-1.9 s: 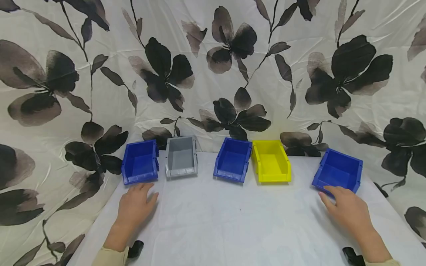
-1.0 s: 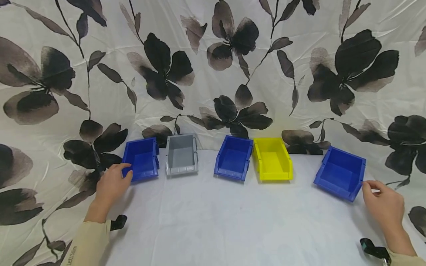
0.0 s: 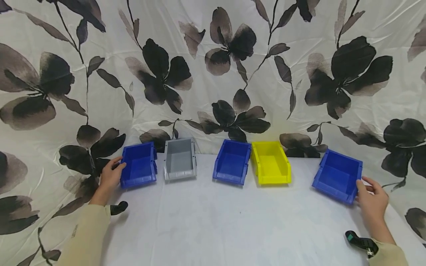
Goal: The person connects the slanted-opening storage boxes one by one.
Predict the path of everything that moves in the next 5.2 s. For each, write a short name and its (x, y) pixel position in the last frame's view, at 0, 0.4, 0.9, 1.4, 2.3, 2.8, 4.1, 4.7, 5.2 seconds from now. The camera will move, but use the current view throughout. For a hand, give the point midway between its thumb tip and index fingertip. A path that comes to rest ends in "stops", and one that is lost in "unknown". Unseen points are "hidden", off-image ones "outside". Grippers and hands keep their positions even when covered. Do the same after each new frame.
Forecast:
blue storage box: (138, 165) (139, 165) (139, 165) (141, 163) (136, 162) (143, 172) (169, 200) stops
left hand: (118, 159) (120, 158) (121, 159) (121, 159) (112, 159) (119, 168) (147, 192) (149, 193) (149, 188)

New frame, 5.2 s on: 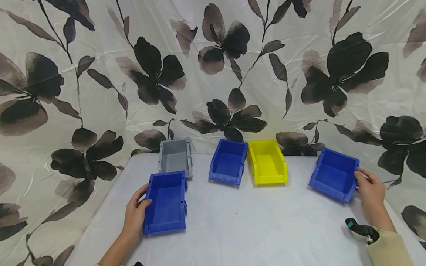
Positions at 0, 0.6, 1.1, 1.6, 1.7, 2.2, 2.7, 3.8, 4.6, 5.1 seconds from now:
blue storage box: (334, 174) (335, 175) (334, 178) (326, 175) (322, 174) (302, 175) (277, 184) (224, 192) (211, 191) (208, 191)
left hand: (144, 189) (147, 181) (149, 184) stops
right hand: (346, 168) (345, 166) (345, 170) (338, 163) (335, 161) (312, 160) (287, 167) (233, 174) (220, 174) (216, 175)

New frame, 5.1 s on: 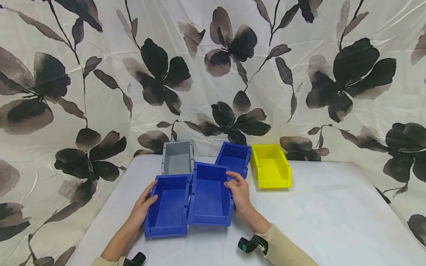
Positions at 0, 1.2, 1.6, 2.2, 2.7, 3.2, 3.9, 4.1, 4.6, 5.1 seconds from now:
right hand: (220, 177) (217, 176) (215, 174) (210, 168) (186, 177) (181, 181) (181, 183) unknown

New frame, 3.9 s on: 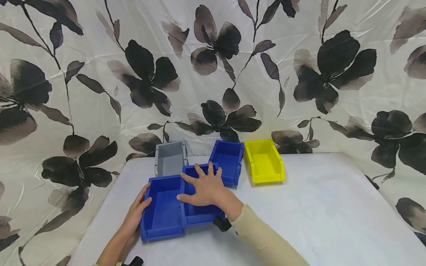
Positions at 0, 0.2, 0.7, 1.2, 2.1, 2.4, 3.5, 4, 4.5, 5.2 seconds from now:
blue storage box: (202, 196) (201, 196) (201, 197) (202, 200) (201, 204) stops

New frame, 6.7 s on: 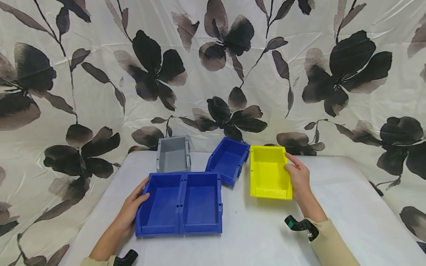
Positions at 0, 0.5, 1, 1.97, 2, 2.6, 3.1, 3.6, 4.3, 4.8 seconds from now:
yellow storage box: (270, 172) (263, 179) (253, 188) (245, 194) (245, 194) (244, 197) (244, 197) (244, 197) (244, 199) (244, 202)
right hand: (279, 159) (272, 166) (261, 173) (254, 178) (254, 179) (252, 180) (240, 173) (217, 177) (214, 182) (214, 186)

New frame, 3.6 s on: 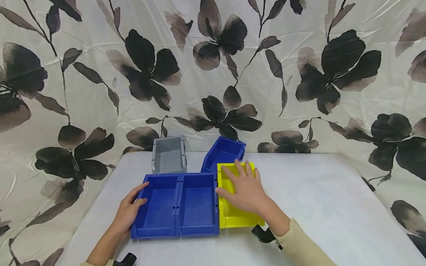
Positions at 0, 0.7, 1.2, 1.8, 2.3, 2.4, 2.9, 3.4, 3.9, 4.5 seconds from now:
yellow storage box: (240, 195) (240, 198) (240, 200) (240, 203) stops
blue storage box: (223, 156) (223, 156) (223, 156) (223, 156) (223, 156) (223, 156) (223, 156) (223, 158) (223, 157) (254, 152)
right hand: (213, 176) (210, 181) (210, 185) unknown

